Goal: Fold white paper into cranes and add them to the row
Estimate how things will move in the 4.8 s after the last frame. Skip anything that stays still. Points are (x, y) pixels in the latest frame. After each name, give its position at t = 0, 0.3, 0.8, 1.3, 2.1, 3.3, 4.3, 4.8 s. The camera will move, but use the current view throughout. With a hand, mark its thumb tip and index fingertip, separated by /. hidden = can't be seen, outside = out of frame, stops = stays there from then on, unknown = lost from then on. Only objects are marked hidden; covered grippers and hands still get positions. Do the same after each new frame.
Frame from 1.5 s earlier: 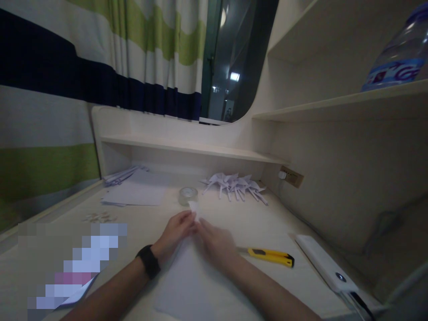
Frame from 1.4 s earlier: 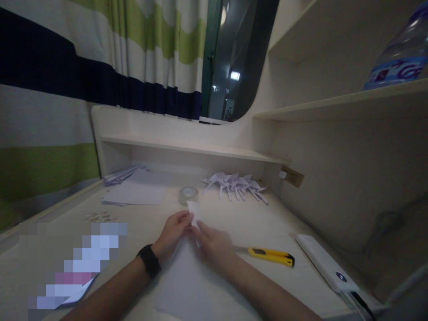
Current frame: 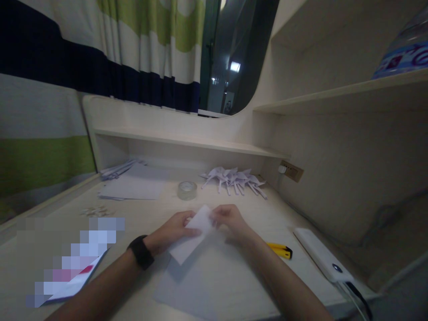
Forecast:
folded white paper strip: (192, 234) (189, 243) (191, 230) (192, 230) (206, 234) (202, 222) (201, 223) (199, 210)
left hand: (203, 231)/(205, 223) (202, 231)/(205, 232) (205, 229)/(200, 219) (203, 221)/(199, 220) (200, 225)/(193, 235) (193, 216)/(199, 211) (195, 214)/(198, 213) (195, 208)/(197, 210)
right hand: (211, 216)/(211, 219) (210, 222)/(209, 224) (206, 215)/(208, 219) (203, 218)/(205, 211) (209, 227)/(207, 229) (214, 218)/(207, 211) (212, 213)/(208, 207) (208, 220)/(201, 209)

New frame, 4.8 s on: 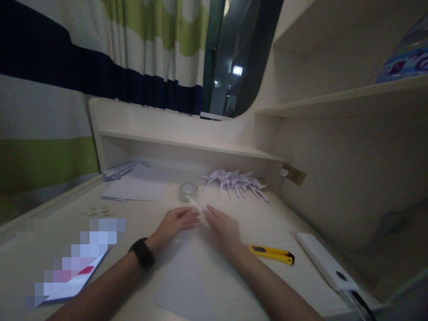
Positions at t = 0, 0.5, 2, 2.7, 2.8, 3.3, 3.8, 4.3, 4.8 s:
folded white paper strip: (200, 212) (196, 211) (199, 207) (199, 210) (199, 211) (198, 211) (200, 211) (200, 214) (186, 197)
left hand: (196, 211)/(198, 212) (194, 215)/(194, 216) (196, 212)/(196, 214) (197, 215)/(196, 215) (197, 215)/(196, 216) (195, 215)/(196, 215) (192, 213)/(191, 213) (192, 213)/(191, 214) (182, 202)/(181, 203)
right hand: (209, 222)/(203, 212) (205, 221)/(205, 207) (219, 207)/(218, 209) (216, 209)/(217, 212) (215, 209)/(218, 214) (215, 210)/(216, 210) (212, 215)/(210, 212) (213, 216)/(211, 209) (195, 247)/(193, 238)

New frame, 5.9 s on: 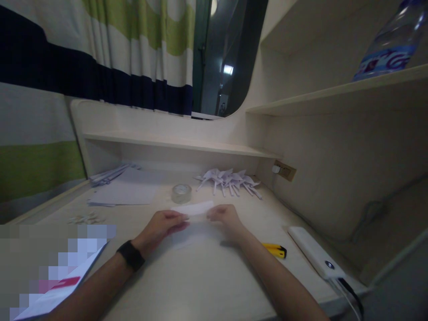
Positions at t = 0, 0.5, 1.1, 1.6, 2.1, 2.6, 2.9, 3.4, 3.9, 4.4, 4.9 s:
folded white paper strip: (196, 210) (194, 208) (193, 209) (192, 210) (194, 211) (193, 212) (194, 215) (193, 215) (182, 238) (180, 246) (187, 235)
left hand: (189, 218)/(189, 219) (190, 216)/(188, 218) (187, 214)/(185, 215) (187, 214)/(184, 214) (185, 213)/(185, 212) (188, 216)/(187, 218) (187, 215)/(189, 214) (187, 213)/(185, 205) (187, 223)/(191, 209) (191, 239)/(192, 235) (195, 243)/(194, 239)
right hand: (208, 214)/(208, 213) (209, 211)/(209, 213) (207, 214)/(208, 211) (207, 211)/(208, 211) (206, 215)/(206, 211) (206, 214)/(206, 212) (204, 219)/(204, 213) (204, 216)/(204, 216) (203, 226)/(202, 226) (200, 234)/(201, 232) (201, 232)/(201, 231)

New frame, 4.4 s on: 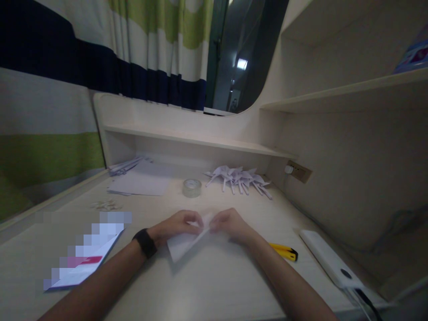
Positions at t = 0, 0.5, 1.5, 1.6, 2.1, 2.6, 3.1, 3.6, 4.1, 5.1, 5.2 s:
folded white paper strip: (191, 238) (198, 228) (204, 222) (204, 221) (202, 223) (205, 214) (203, 212) (205, 211) (204, 210) (206, 206) (206, 206)
left hand: (201, 232)/(202, 229) (205, 237)/(205, 233) (203, 232)/(203, 233) (203, 232)/(204, 229) (202, 231)/(204, 224) (202, 226)/(201, 224) (199, 217)/(199, 220) (200, 216)/(200, 217) (199, 217)/(200, 210) (200, 213)/(202, 214) (199, 213)/(201, 213)
right hand: (211, 228)/(211, 227) (211, 227)/(211, 226) (214, 230)/(209, 219) (214, 227)/(210, 223) (214, 220)/(215, 222) (216, 215)/(217, 213) (217, 216)/(216, 210) stops

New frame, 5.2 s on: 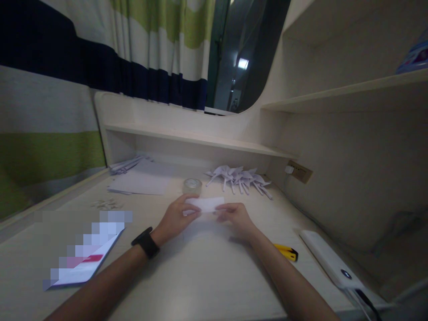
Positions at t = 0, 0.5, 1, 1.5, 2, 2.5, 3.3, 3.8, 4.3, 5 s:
folded white paper strip: (207, 205) (206, 206) (207, 207) (208, 209) (208, 210) (206, 213) (202, 219) (203, 221) (204, 224) (204, 226)
left hand: (200, 212)/(201, 212) (200, 212)/(198, 213) (200, 212)/(198, 213) (200, 214)/(200, 218) (200, 215)/(198, 219) (199, 213)/(197, 219) (197, 216)/(194, 216) (198, 225)/(200, 223) (200, 229)/(199, 228) (198, 232)/(200, 234)
right hand: (217, 214)/(216, 208) (218, 210)/(218, 208) (218, 209)/(220, 210) (218, 209)/(221, 209) (219, 207)/(223, 209) (215, 210)/(218, 211) (212, 225)/(211, 224) (208, 227)/(207, 226) (210, 228)/(209, 230) (213, 232)/(209, 232)

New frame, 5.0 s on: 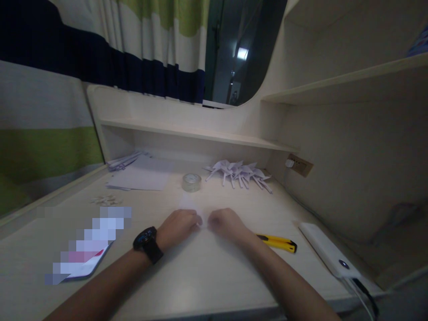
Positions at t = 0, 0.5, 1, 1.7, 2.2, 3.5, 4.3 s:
folded white paper strip: (204, 220) (204, 221) (205, 218) (203, 218) (204, 219) (207, 216) (195, 231)
left hand: (198, 226)/(200, 228) (199, 224)/(198, 229) (198, 224)/(194, 227) (194, 224)/(195, 227) (194, 222)/(198, 225) (204, 219)/(202, 220) (205, 217)/(205, 199)
right hand: (213, 226)/(209, 226) (215, 222)/(211, 224) (212, 219)/(210, 220) (214, 222)/(211, 223) (214, 222)/(211, 222) (219, 216)/(216, 216) (214, 214)/(209, 216)

